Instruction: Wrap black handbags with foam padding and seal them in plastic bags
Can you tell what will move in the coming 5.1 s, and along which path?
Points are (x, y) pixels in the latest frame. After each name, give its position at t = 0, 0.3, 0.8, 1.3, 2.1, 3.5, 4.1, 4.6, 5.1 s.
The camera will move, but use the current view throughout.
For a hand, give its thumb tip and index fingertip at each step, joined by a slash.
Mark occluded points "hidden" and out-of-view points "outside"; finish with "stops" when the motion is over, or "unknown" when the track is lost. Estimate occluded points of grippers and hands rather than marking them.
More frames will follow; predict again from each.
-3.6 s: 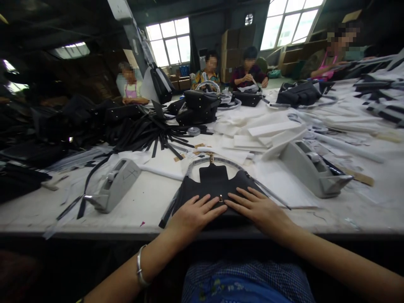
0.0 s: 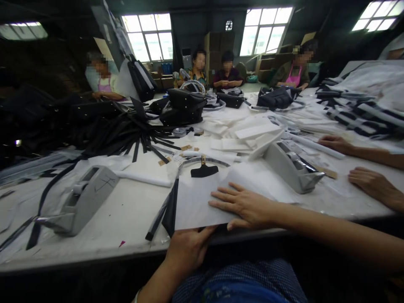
black handbag: (205, 206) (208, 209) (213, 205) (208, 203) (210, 203) (210, 202) (211, 200) (208, 191) (206, 188)
left hand: (205, 238)/(217, 222) (204, 239)/(216, 225) (210, 212)/(212, 197) (199, 215)/(203, 201) (198, 220)/(214, 209) (199, 220)/(212, 209) (202, 228)/(206, 203) (201, 187)/(197, 181) (199, 186)/(197, 181)
right hand: (227, 232)/(208, 203) (224, 236)/(206, 210) (224, 238)/(206, 208) (213, 214)/(204, 200) (219, 211)/(213, 207) (218, 214)/(206, 199) (220, 213)/(210, 193) (215, 186)/(214, 181) (217, 181)/(216, 179)

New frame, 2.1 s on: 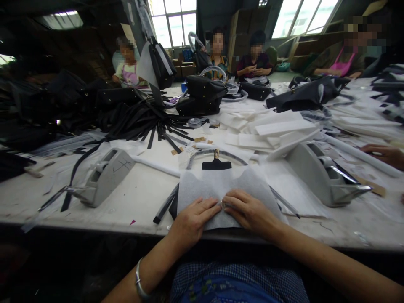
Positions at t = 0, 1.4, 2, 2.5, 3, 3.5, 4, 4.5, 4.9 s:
black handbag: (219, 200) (219, 198) (220, 197) (218, 187) (217, 184) (218, 192) (218, 192) (219, 190) (219, 195)
thin white wrapping sheet: (221, 195) (220, 194) (220, 195) (218, 187) (217, 184) (218, 193) (219, 194) (220, 191) (221, 197)
left hand: (204, 215)/(222, 207) (206, 214)/(220, 207) (208, 223)/(214, 199) (211, 182)/(207, 175) (209, 180)/(207, 174) (212, 191)/(204, 183) (210, 194)/(204, 184) (210, 184)/(202, 185) (208, 185)/(204, 184)
right hand: (228, 210)/(222, 205) (226, 212)/(215, 195) (229, 212)/(220, 189) (226, 182)/(226, 177) (229, 178)/(228, 176) (228, 186)/(231, 181) (233, 188)/(232, 183) (232, 183)/(235, 183) (231, 182)/(236, 186)

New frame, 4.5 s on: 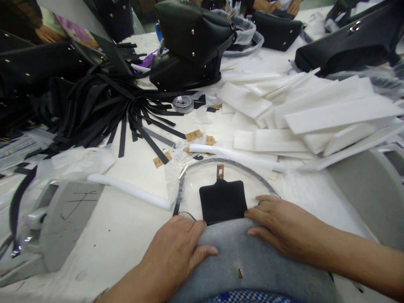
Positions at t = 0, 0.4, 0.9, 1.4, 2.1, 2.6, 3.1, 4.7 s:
black handbag: (232, 255) (232, 253) (232, 252) (233, 256) (241, 242) (250, 237) (231, 273) (236, 270)
thin white wrapping sheet: (234, 259) (234, 257) (234, 256) (237, 259) (252, 255) (261, 252) (234, 277) outside
left hand: (218, 253)/(204, 237) (212, 233)/(206, 223) (211, 231)/(204, 224) (225, 271)/(222, 235) unknown
right hand: (251, 233)/(256, 231) (246, 221)/(254, 225) (243, 217)/(250, 219) (257, 282)/(241, 225) (233, 227)/(229, 204) (226, 205)/(224, 212) (251, 296)/(241, 293) (235, 270)/(233, 264)

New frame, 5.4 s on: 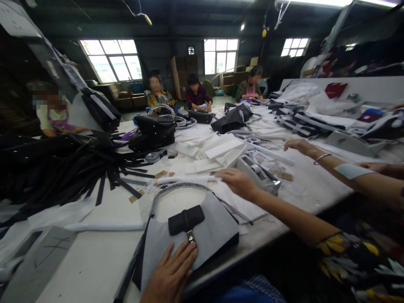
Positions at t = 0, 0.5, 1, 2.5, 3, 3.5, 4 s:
black handbag: (188, 236) (189, 239) (187, 239) (191, 240) (192, 240) (194, 243) (194, 247)
thin white wrapping sheet: (205, 236) (209, 231) (160, 244) (200, 256) (203, 250) (212, 207) (160, 240)
white foam pad: hidden (196, 189) (186, 240) (193, 241) (194, 236) (195, 234) (197, 231)
thin white wrapping sheet: (243, 205) (243, 205) (243, 205) (243, 205) (238, 198) (202, 247) (218, 266)
left hand: (186, 267)/(199, 251) (187, 269)/(199, 250) (189, 276)/(198, 255) (181, 266)/(195, 237) (180, 268)/(196, 236) (187, 261)/(195, 231) (201, 278)/(194, 230)
right hand: (223, 184)/(215, 180) (207, 184)/(198, 179) (203, 247)/(192, 230) (199, 216)/(197, 220) (209, 181)/(209, 179) (257, 230)/(247, 221) (246, 241)/(239, 241)

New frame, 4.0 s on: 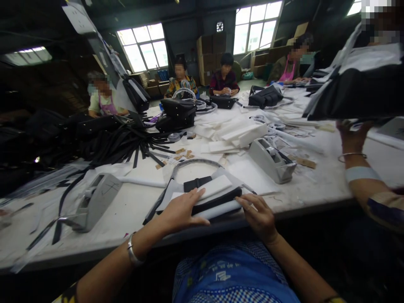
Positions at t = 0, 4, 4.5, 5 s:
thin white wrapping sheet: (177, 190) hidden hidden (170, 206)
white foam pad: (205, 190) hidden hidden (192, 203)

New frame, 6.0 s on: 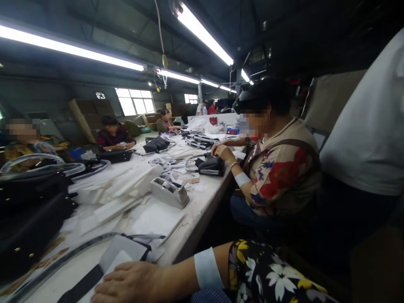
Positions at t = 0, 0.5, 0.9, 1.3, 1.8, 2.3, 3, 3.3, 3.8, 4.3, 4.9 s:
thin white wrapping sheet: outside outside outside outside (96, 300) (64, 295) (55, 286) (64, 282) (58, 289) (50, 291) (47, 287)
thin white wrapping sheet: hidden hidden (150, 260) (144, 269) outside outside outside outside outside outside outside
small white strip: hidden hidden hidden hidden hidden (150, 252) (150, 252) (150, 252) (150, 252) (155, 301) outside

